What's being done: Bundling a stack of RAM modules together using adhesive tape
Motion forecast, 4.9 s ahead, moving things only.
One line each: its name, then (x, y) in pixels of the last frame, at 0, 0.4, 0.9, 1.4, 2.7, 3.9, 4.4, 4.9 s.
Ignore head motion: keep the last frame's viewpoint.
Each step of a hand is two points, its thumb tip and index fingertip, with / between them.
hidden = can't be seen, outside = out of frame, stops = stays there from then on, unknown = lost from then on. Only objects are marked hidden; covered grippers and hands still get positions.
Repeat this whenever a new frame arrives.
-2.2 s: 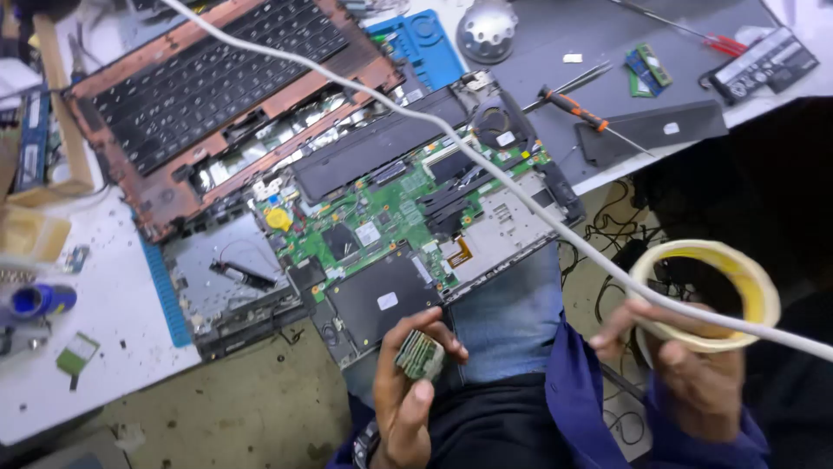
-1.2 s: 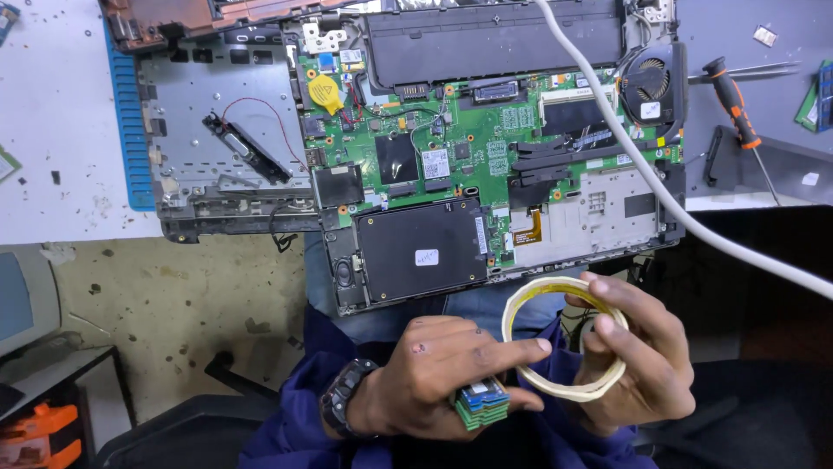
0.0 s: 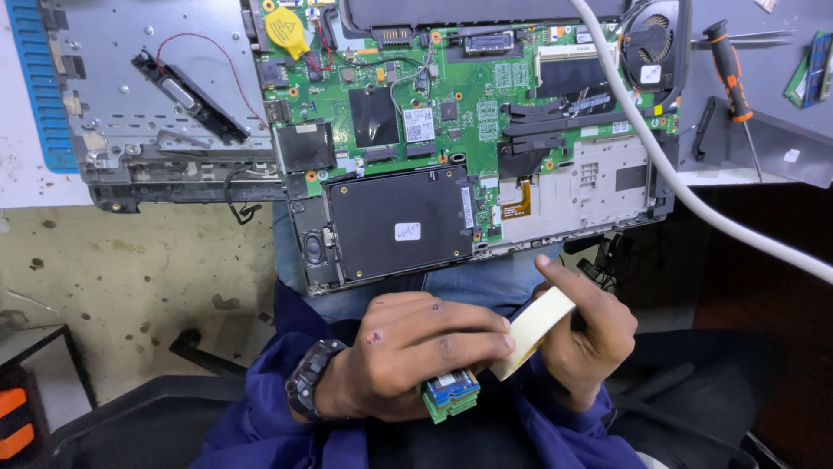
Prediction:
roll of masking tape: (534, 332) (519, 333) (523, 338) (523, 351) (614, 157) stops
stack of RAM modules: (450, 395) (471, 402) (477, 395) (481, 410) (423, 388) (421, 380) (426, 366) (491, 314)
blue RAM module: (816, 70) (816, 70) (816, 70) (816, 70) (813, 56) (760, 80) stops
green RAM module: (798, 78) (798, 78) (798, 78) (798, 78) (788, 79) (804, 69) (828, 46) (801, 216)
green RAM module: hidden hidden hidden hidden outside outside outside (816, 213)
left hand: (488, 364)/(508, 345) (511, 377)/(510, 362) (491, 343)/(500, 350) (495, 360)/(493, 360) (491, 367)/(475, 364) (486, 360)/(470, 359) (487, 355)/(475, 353) (483, 326)/(522, 275)
right hand: (564, 285)/(546, 262) (539, 294)/(522, 272) (529, 299)/(514, 275) (524, 314)/(515, 304) (791, 74)/outside outside outside (828, 215)/outside

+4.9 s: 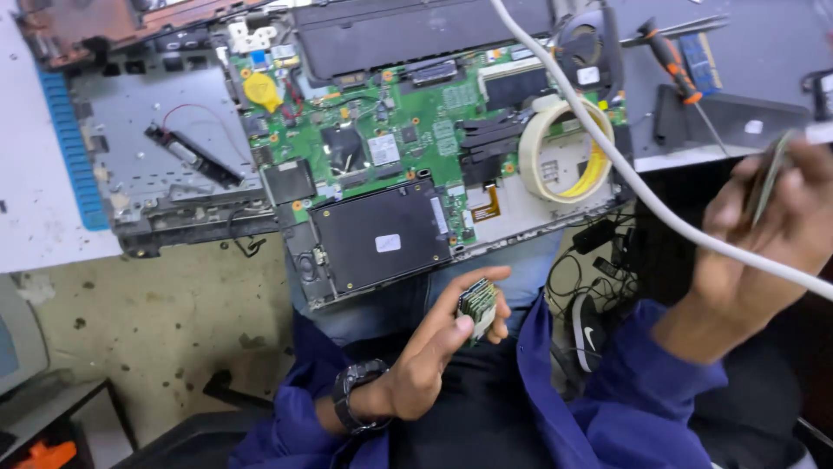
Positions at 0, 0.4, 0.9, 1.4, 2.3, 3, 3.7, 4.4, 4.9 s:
roll of masking tape: (566, 150) (566, 150) (566, 150) (566, 150) (566, 150) (566, 150) (566, 150) (626, 238) (651, 370)
stack of RAM modules: (478, 307) (476, 321) (468, 319) (468, 329) (471, 328) (473, 335) (475, 333) (454, 337) (470, 355)
green RAM module: (765, 182) (525, 312) (493, 342) (484, 335) hidden hidden hidden hidden hidden
green RAM module: (773, 177) (528, 307) (502, 334) (493, 328) hidden hidden hidden hidden hidden
left hand: (467, 317)/(505, 270) (488, 349)/(481, 292) (477, 348)/(477, 300) (489, 358)/(476, 298) (493, 359)/(477, 318) (490, 369)/(474, 290) (492, 372)/(467, 288) (478, 374)/(449, 272) (485, 388)/(470, 285)
right hand: (787, 177)/(795, 148) (532, 315)/(561, 310) (486, 380)/(506, 331) (493, 368)/(506, 342) (490, 356)/(502, 328) (490, 379)/(506, 331) (489, 368)/(493, 345) (639, 279)/(622, 277) (602, 367)/(605, 343)

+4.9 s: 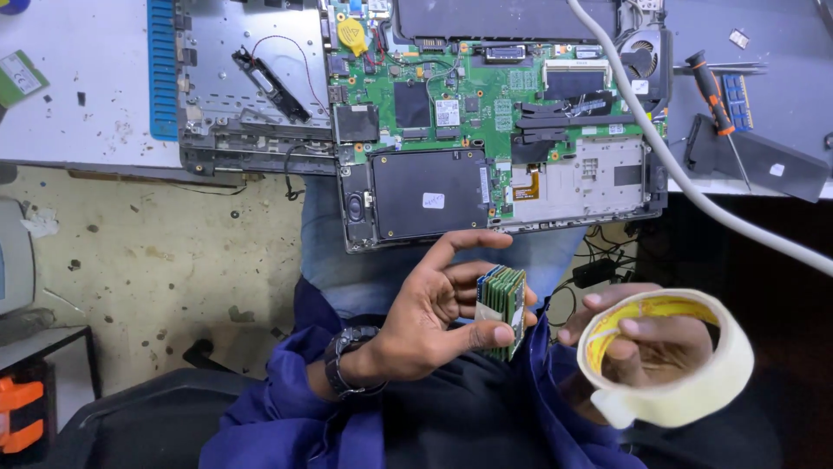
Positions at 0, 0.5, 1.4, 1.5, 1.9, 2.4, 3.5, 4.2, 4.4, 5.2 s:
roll of masking tape: (665, 357) (619, 340) (588, 316) (591, 318) (593, 319) (575, 322) (555, 327) (543, 321) (536, 312) (533, 282)
stack of RAM modules: (500, 309) (508, 298) (505, 290) (508, 291) (514, 288) (500, 282) (490, 283) (520, 296) (517, 293) (508, 291)
left hand: (513, 338)/(507, 247) (528, 329)/(518, 253) (523, 319)/(515, 253) (526, 323)/(519, 259) (523, 324)/(495, 265) (524, 322)/(503, 235) (485, 301)/(509, 235) (523, 319)/(552, 271) (523, 322)/(546, 263) (493, 323)/(523, 248)
right hand: (620, 346)/(626, 322) (589, 279)/(662, 268) (575, 268)/(604, 296) (577, 267)/(607, 295) (581, 275)/(613, 301) (568, 286)/(598, 314) (592, 359)/(613, 331) (549, 305)/(566, 294) (545, 299)/(561, 282) (535, 286)/(543, 272)

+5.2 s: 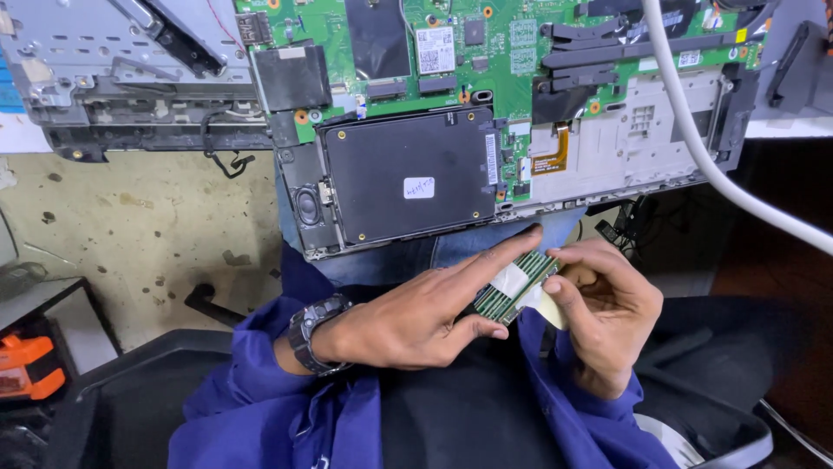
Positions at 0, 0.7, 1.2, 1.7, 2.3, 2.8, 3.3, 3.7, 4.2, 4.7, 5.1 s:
roll of masking tape: (549, 307) (548, 305) (546, 317) (511, 271) (511, 271) (511, 271) (531, 360) hidden hidden hidden hidden
stack of RAM modules: (514, 284) (524, 268) (526, 270) (531, 282) (527, 293) (518, 296) (520, 291) stops
left hand: (495, 326)/(536, 237) (513, 295)/(530, 235) (521, 297)/(532, 237) (523, 307)/(549, 259) (517, 319)/(549, 269) (505, 323)/(531, 251) (506, 318)/(527, 260) (508, 313)/(522, 259) (528, 331)/(528, 268) (504, 296)/(521, 261) (514, 309)/(527, 270)
right hand: (546, 275)/(557, 254) (549, 268)/(565, 254) (541, 290)/(579, 277) (542, 281)/(546, 288) (549, 287)/(550, 297) (536, 306)/(528, 288) (538, 298)/(542, 298) (530, 317)/(525, 294) (532, 281)/(539, 270) (507, 321)/(524, 246) (519, 306)/(523, 275)

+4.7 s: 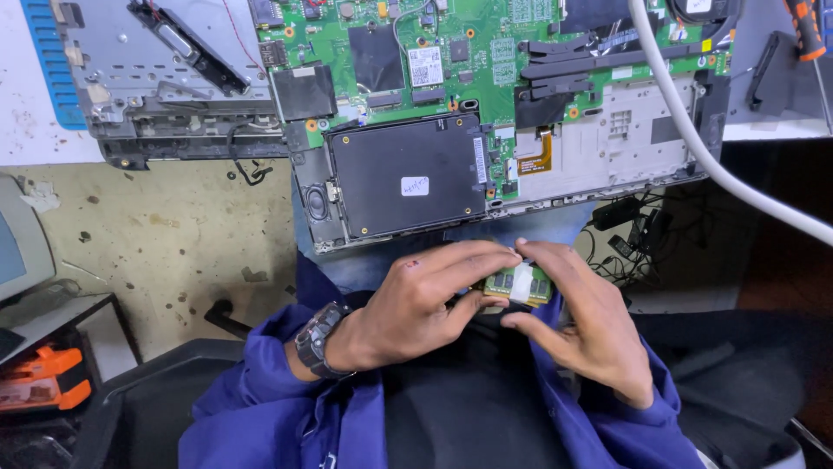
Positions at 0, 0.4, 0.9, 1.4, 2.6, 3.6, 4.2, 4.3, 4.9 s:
roll of masking tape: hidden hidden (462, 255) (462, 255) (466, 295) (461, 282) (455, 288) (452, 278) (466, 276)
stack of RAM modules: (517, 284) (516, 287) (517, 289) (517, 297) (537, 286) (530, 282) (512, 296) (507, 280) (524, 263)
left hand: (497, 292)/(512, 258) (507, 304)/(517, 266) (508, 308)/(519, 275) (510, 312)/(523, 279) (495, 298)/(512, 268) (508, 297)/(497, 285) (494, 306)/(519, 273) (493, 297)/(510, 254) (502, 297)/(507, 260)
right hand: (504, 320)/(518, 248) (515, 306)/(520, 276) (509, 299)/(533, 268) (512, 303)/(532, 276) (527, 319)/(540, 305) (516, 313)/(526, 308) (502, 327)/(525, 317) (505, 313)/(513, 279) (533, 287)/(527, 251)

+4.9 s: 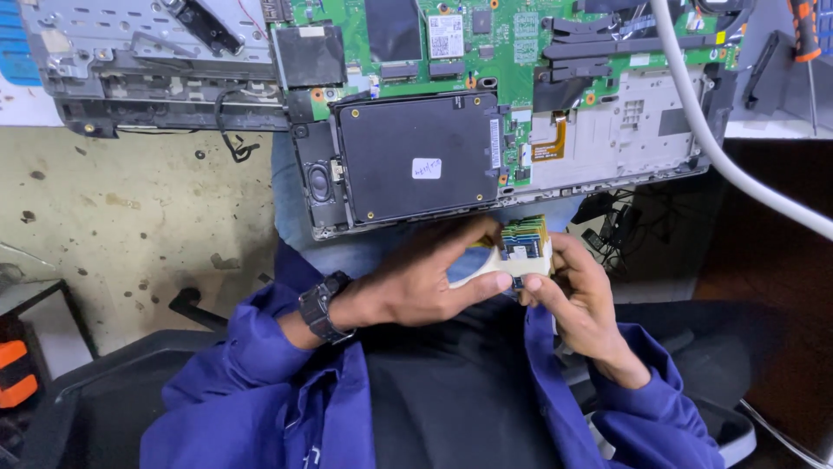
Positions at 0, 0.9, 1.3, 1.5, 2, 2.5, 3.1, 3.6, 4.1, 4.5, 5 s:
roll of masking tape: (474, 264) (473, 244) (474, 242) (471, 245) (463, 264) (475, 263) (481, 270) (475, 270) (462, 268) (461, 251) (487, 253)
stack of RAM modules: (525, 251) (509, 281) (508, 277) (502, 253) (504, 251) (515, 243) (517, 250) (533, 238) (541, 244) (534, 268) (525, 266)
left hand: (505, 286)/(509, 249) (494, 301)/(516, 256) (498, 294)/(512, 244) (497, 279)/(499, 233) (504, 252)/(496, 231) (502, 290)/(505, 250) (506, 294)/(507, 261) (496, 295)/(499, 251) (489, 305)/(496, 253) (479, 278)/(489, 235) (505, 273)/(497, 277)
right hand: (532, 276)/(525, 240) (524, 307)/(481, 252) (530, 292)/(523, 262) (525, 289)/(530, 241) (485, 286)/(532, 220) (509, 270)/(538, 210) (508, 269)/(541, 221) (523, 251)/(544, 203) (539, 264)/(541, 219) (545, 294)/(518, 243) (527, 296)/(521, 221)

